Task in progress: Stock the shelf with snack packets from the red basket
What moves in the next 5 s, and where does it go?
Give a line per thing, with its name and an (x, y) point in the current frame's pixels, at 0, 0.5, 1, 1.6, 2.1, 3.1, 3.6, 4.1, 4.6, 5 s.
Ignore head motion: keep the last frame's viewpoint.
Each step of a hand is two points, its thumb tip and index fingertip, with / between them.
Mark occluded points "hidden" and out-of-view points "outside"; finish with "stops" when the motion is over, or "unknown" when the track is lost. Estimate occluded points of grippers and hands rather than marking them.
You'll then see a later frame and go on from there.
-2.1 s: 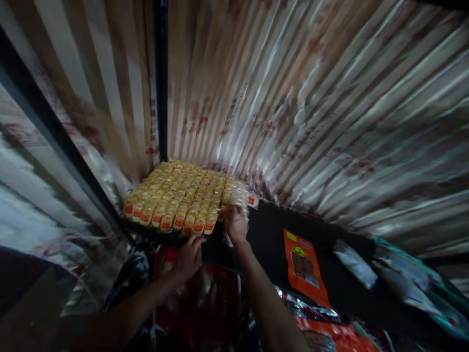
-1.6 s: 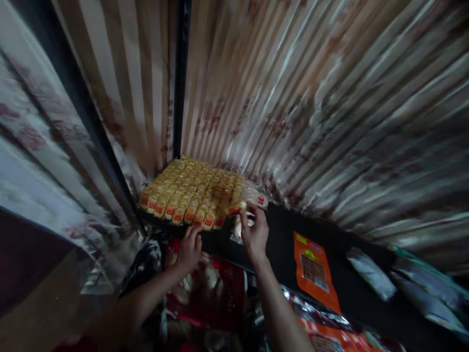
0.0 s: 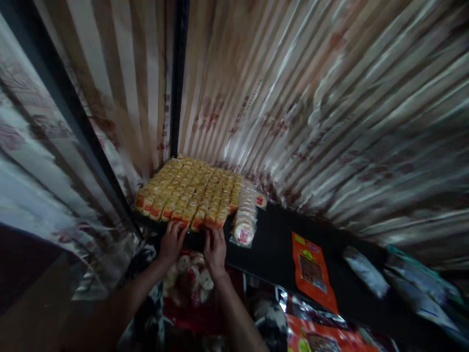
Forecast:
yellow snack packet with red label: (234, 204) (234, 203) (234, 203) (206, 228) (197, 221) stops
yellow snack packet with red label: hidden hidden hidden (235, 199) (235, 199) (235, 199) (235, 199) (244, 199) (208, 226) (208, 223)
left hand: (184, 227)/(185, 225) (193, 235)/(196, 231) (195, 235)/(200, 231) (192, 237)/(194, 230) (192, 236)/(197, 229) (197, 232)/(198, 226) (197, 233)/(198, 227) (196, 232)/(197, 226) (195, 235)/(198, 228) (199, 238)/(203, 230)
right hand: (211, 231)/(205, 224) (236, 207)/(235, 203) (238, 206)/(234, 206) (217, 225)/(213, 227) (202, 224)/(199, 224) (236, 212)/(233, 208) (236, 201)/(237, 196) (248, 200)/(250, 196) (212, 226)/(211, 220) (212, 227)/(212, 219)

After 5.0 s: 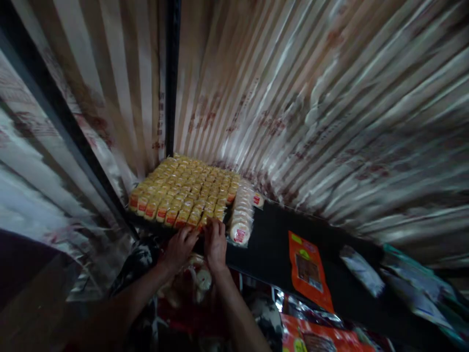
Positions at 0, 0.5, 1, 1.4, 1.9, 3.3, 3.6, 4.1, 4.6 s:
yellow snack packet with red label: (231, 196) (231, 196) (232, 194) (233, 193) (239, 206) (216, 225) (215, 223) stops
left hand: (195, 238)/(199, 231) (194, 236)/(203, 230) (201, 241)/(204, 230) (201, 240)/(204, 229) (194, 237)/(203, 230) (205, 245)/(213, 240) stops
right hand: (207, 227)/(208, 219) (213, 230)/(208, 220) (236, 194)/(233, 191) (235, 194)/(234, 191) (244, 208)/(246, 207) (222, 229)/(221, 223) (230, 222)/(227, 213) unknown

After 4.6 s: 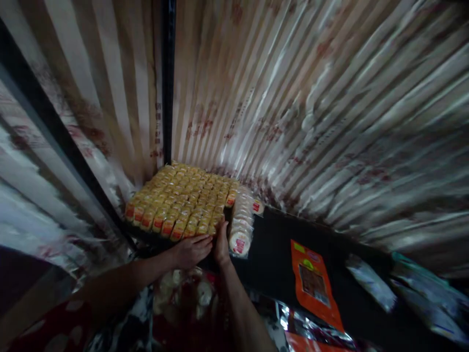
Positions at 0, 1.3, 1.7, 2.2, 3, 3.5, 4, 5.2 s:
yellow snack packet with red label: (230, 199) (234, 193) (248, 208) (211, 246) stops
yellow snack packet with red label: hidden hidden (231, 195) (231, 195) (231, 195) (232, 193) (233, 192) (213, 229)
left hand: (204, 256)/(212, 250) (203, 259)/(214, 249) (202, 257)/(211, 251) (191, 274)/(200, 265) (200, 265)/(208, 257) (200, 267)/(210, 258) (201, 266)/(210, 258) (193, 270)/(203, 263)
right hand: (227, 222)/(220, 211) (238, 194)/(236, 191) (255, 209)/(257, 204) (217, 248)/(214, 239) (214, 246)/(214, 238) (240, 199)/(236, 195) (237, 192)/(235, 190) (228, 231)/(227, 231)

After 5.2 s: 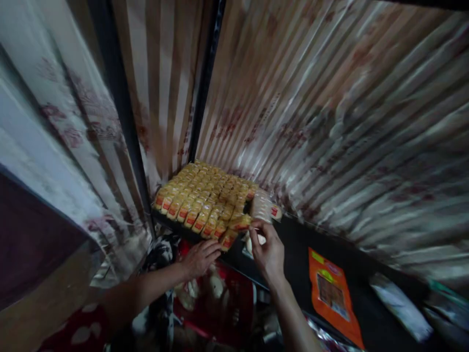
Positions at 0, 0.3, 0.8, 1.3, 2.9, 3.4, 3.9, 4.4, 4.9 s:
yellow snack packet with red label: (240, 223) (218, 237) (169, 216) (160, 202) (159, 200) (158, 200) (157, 202) stops
left hand: (214, 260)/(222, 256) (194, 248)/(192, 231) (168, 227)/(163, 213) (162, 228)/(158, 210) (166, 220)/(163, 206) unknown
right hand: (253, 227)/(251, 228) (215, 232)/(212, 233) (177, 212)/(175, 214) (163, 200)/(163, 200) (161, 199)/(159, 198) (163, 202)/(161, 200) (236, 255)/(233, 250) (259, 202)/(256, 197) (256, 192)/(254, 189)

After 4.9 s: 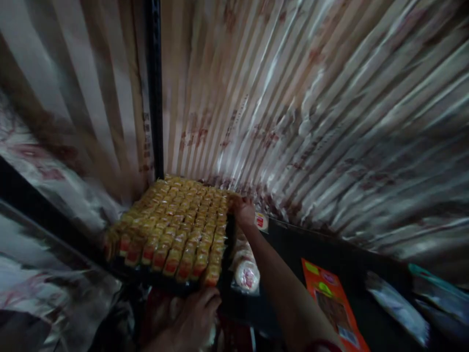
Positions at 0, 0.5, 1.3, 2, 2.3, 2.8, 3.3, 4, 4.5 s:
yellow snack packet with red label: (234, 202) (243, 206) (193, 280) (194, 273) stops
yellow snack packet with red label: hidden hidden (232, 205) (232, 205) (232, 205) (232, 205) (233, 201) (250, 192) (218, 285)
left hand: (211, 318)/(222, 305) (208, 314)/(224, 309) (186, 301)/(193, 294) (189, 285)/(194, 290) (193, 295)/(200, 288) (195, 309)/(213, 298) (201, 306)/(212, 294) (194, 310)/(211, 297) (185, 327)/(199, 310)
right hand: (236, 204)/(233, 201) (253, 206)/(252, 205) (198, 284)/(196, 276) (210, 284)/(212, 280) (212, 286)/(212, 281) (241, 253)/(237, 245) (235, 199)/(235, 194) (252, 191)/(253, 188) (224, 290)/(223, 277)

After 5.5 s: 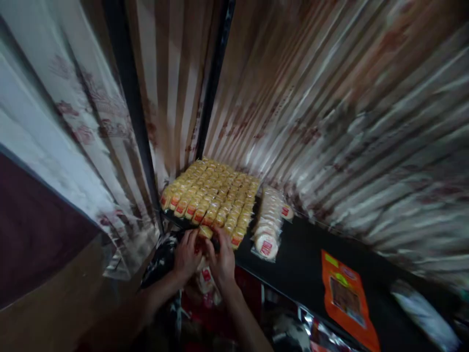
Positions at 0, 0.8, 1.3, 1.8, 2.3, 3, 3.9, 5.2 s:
yellow snack packet with red label: (205, 233) (169, 207) (166, 195) (166, 196) (166, 196) (169, 191) stops
left hand: (199, 241)/(199, 230) (174, 213)/(166, 206) (174, 209)/(168, 201) (175, 208)/(169, 202) (173, 210)/(167, 200) (177, 205)/(172, 194) (176, 214)/(172, 199) (182, 209)/(171, 197)
right hand: (210, 240)/(212, 227) (200, 237)/(196, 229) (183, 227)/(178, 211) (183, 226)/(181, 210) (183, 227)/(181, 210) (179, 225)/(181, 209) (186, 229)/(182, 212) (195, 232)/(187, 213)

